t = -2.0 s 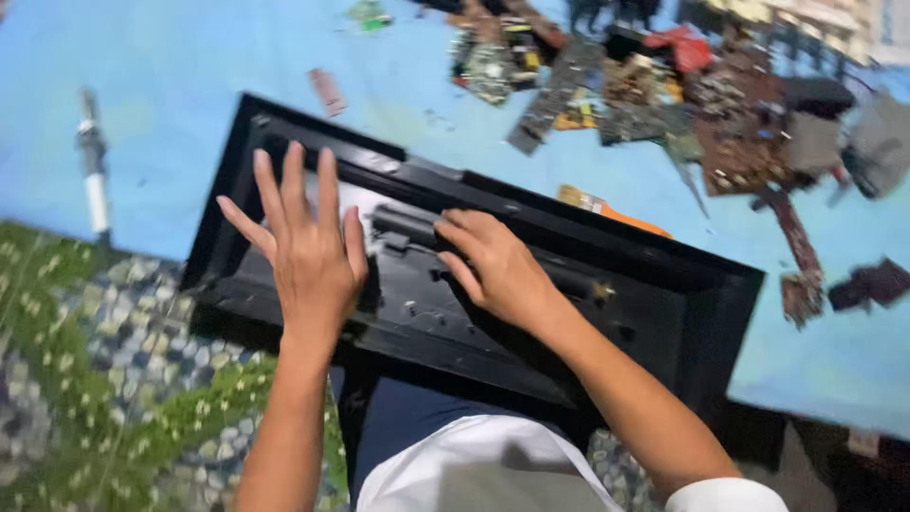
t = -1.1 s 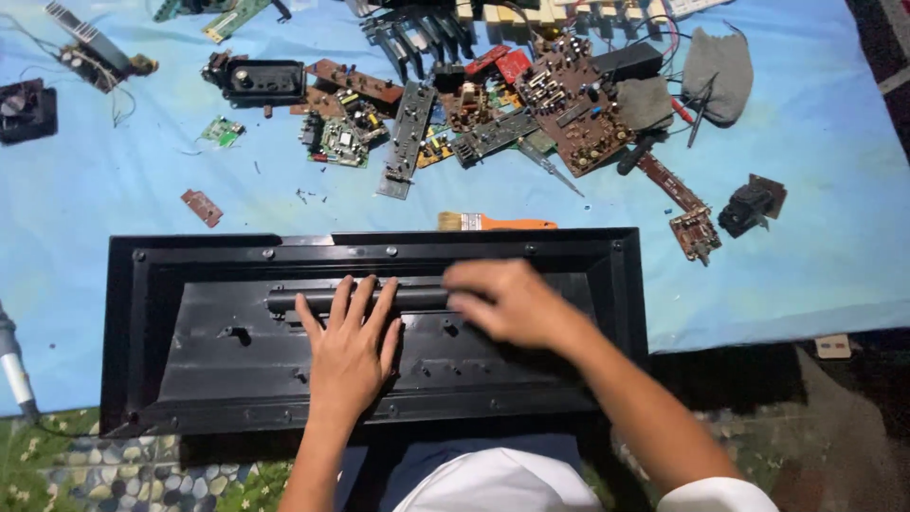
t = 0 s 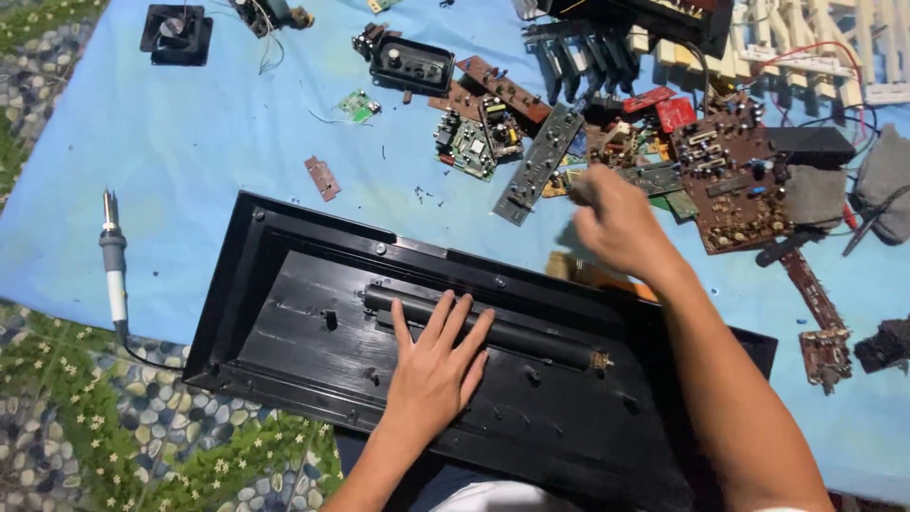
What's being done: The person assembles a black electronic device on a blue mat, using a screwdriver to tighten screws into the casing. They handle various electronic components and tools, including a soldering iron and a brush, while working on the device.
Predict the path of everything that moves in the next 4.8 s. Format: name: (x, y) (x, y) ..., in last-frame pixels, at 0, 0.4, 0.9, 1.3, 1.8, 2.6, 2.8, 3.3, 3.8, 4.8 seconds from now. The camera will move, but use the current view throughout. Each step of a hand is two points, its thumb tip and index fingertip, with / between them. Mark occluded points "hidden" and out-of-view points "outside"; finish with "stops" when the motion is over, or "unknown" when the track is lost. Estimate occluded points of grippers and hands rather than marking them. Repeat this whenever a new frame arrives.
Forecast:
clear-handled tester screwdriver: (580, 189) (448, 180) (438, 184) (447, 185) (445, 262) (503, 241) (482, 256) (473, 179) (452, 186) (528, 232)
left hand: (486, 353)/(488, 309) (488, 358)/(472, 310) (487, 357)/(474, 312) (489, 363)/(476, 316) (490, 369)/(476, 323) (490, 369)/(479, 324) (493, 369)/(480, 325) (488, 371)/(481, 326) (492, 371)/(480, 325) (487, 369)/(480, 319)
right hand: (588, 212)/(579, 189) (451, 201)/(455, 185) (440, 199)/(440, 183) (462, 195)/(457, 183) (434, 278)/(443, 266) (480, 261)/(497, 269) (465, 272)/(473, 285) (466, 199)/(468, 186) (445, 201)/(445, 184) (502, 251)/(511, 247)

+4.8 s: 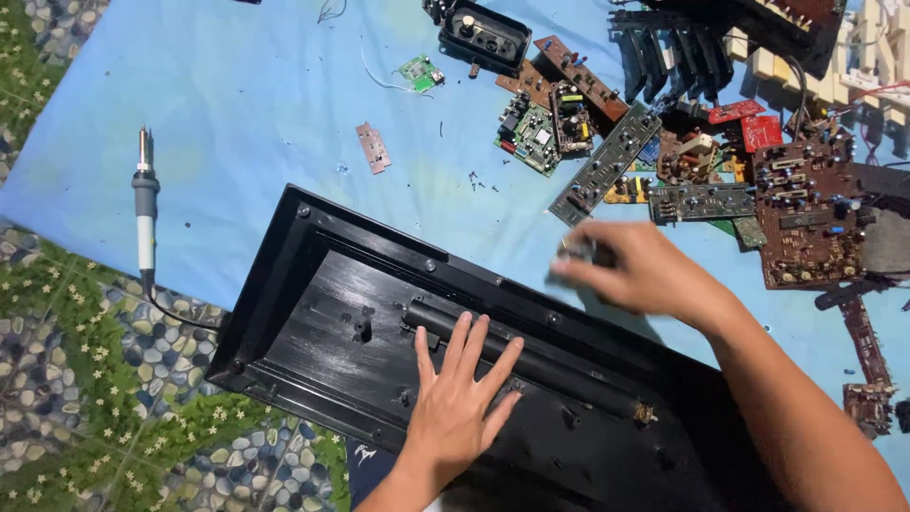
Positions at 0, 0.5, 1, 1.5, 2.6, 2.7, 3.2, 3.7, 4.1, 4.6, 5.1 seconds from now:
clear-handled tester screwdriver: (586, 252) (610, 304) (557, 182) (501, 152) (553, 224) stops
small metal screw: hidden hidden hidden hidden hidden hidden hidden hidden (657, 359) (622, 351) (625, 349)
left hand: (518, 393)/(519, 340) (504, 387)/(516, 331) (505, 376)/(511, 317) (504, 378)/(513, 321) (502, 384)/(513, 328) (499, 385)/(510, 328) (504, 390)/(515, 335) (510, 369)/(529, 320) (513, 368)/(526, 312) (519, 373)/(531, 318) (518, 376)/(531, 322)
right hand: (556, 271)/(564, 264) (606, 316)/(589, 296) (537, 187)/(531, 166) (505, 148)/(495, 130) (532, 162)/(540, 158) (535, 174)/(539, 163) (694, 337)/(687, 320) (715, 382)/(714, 372) (668, 371)/(669, 356) (642, 371)/(629, 353) (640, 363)/(639, 347)

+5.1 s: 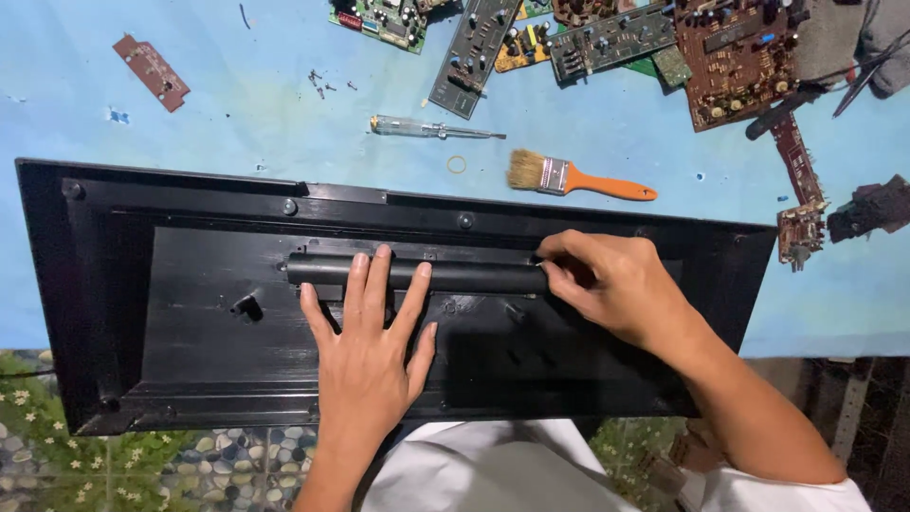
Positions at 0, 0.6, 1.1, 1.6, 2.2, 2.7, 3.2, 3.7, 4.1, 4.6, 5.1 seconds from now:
clear-handled tester screwdriver: (434, 129) (434, 129) (434, 129) (434, 129) (434, 129) (434, 129) (434, 129) (434, 129) (390, 119) (609, 202) (583, 258)
small metal screw: (536, 260) hidden hidden hidden hidden hidden (513, 257) (520, 263) (527, 269) stops
left hand: (430, 324)/(423, 264) (430, 324)/(423, 263) (429, 325)/(422, 265) (429, 325)/(422, 265) (424, 323)/(422, 263) (422, 324)/(420, 263) (422, 325)/(420, 264) (419, 324)/(428, 267) (417, 320)/(411, 260) (415, 316)/(409, 256) (414, 312)/(421, 256)
right hand: (554, 271)/(549, 254) (557, 277)/(545, 253) (562, 275)/(535, 258) (555, 273)/(531, 257) (564, 279)/(537, 268) (557, 280)/(527, 264) (573, 293)/(522, 256) (508, 204)/(485, 192) (399, 128)/(383, 108) (600, 221)/(626, 171) (582, 263)/(599, 238)

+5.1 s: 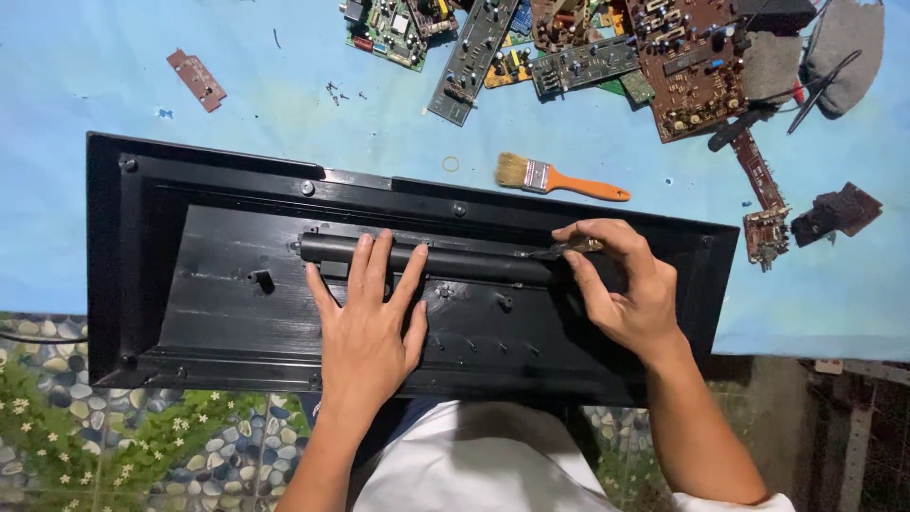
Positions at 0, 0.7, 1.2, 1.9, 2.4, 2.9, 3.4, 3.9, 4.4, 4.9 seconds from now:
clear-handled tester screwdriver: (569, 247) (568, 251) (559, 255) (557, 250) (556, 250) (561, 245) (557, 244) (558, 238) (557, 237) (551, 241)
right hand: (567, 249)/(580, 225) (560, 252)/(575, 230) (545, 249)/(541, 221) (545, 251)/(544, 205) (540, 245)/(545, 205) (539, 239)/(550, 196) (540, 241)/(550, 192) (542, 236)/(554, 192) (535, 234)/(545, 192) (531, 243)/(533, 204)

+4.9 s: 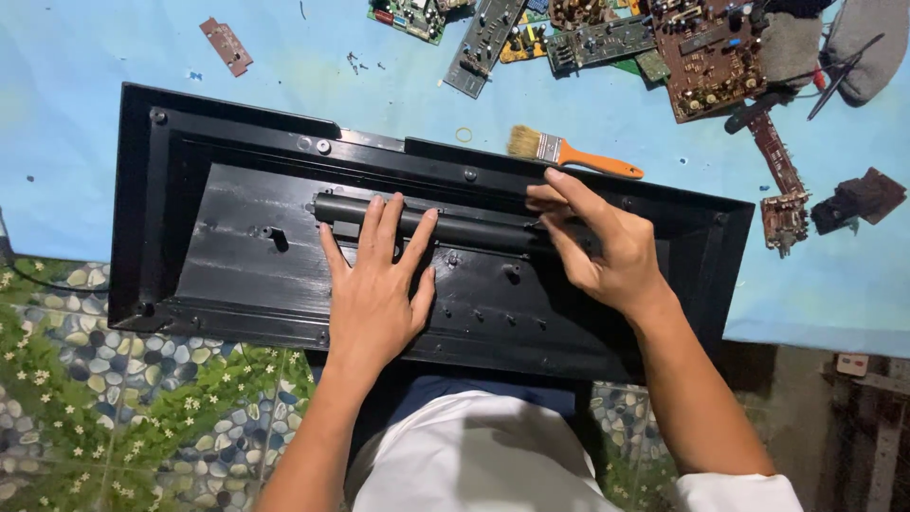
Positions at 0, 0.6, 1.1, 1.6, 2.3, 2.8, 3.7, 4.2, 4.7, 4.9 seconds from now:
right hand: (540, 213)/(542, 170) (550, 205)/(555, 170) (546, 206)/(553, 175) (546, 209)/(551, 170) (547, 208)/(554, 178) (547, 212)/(554, 173) stops

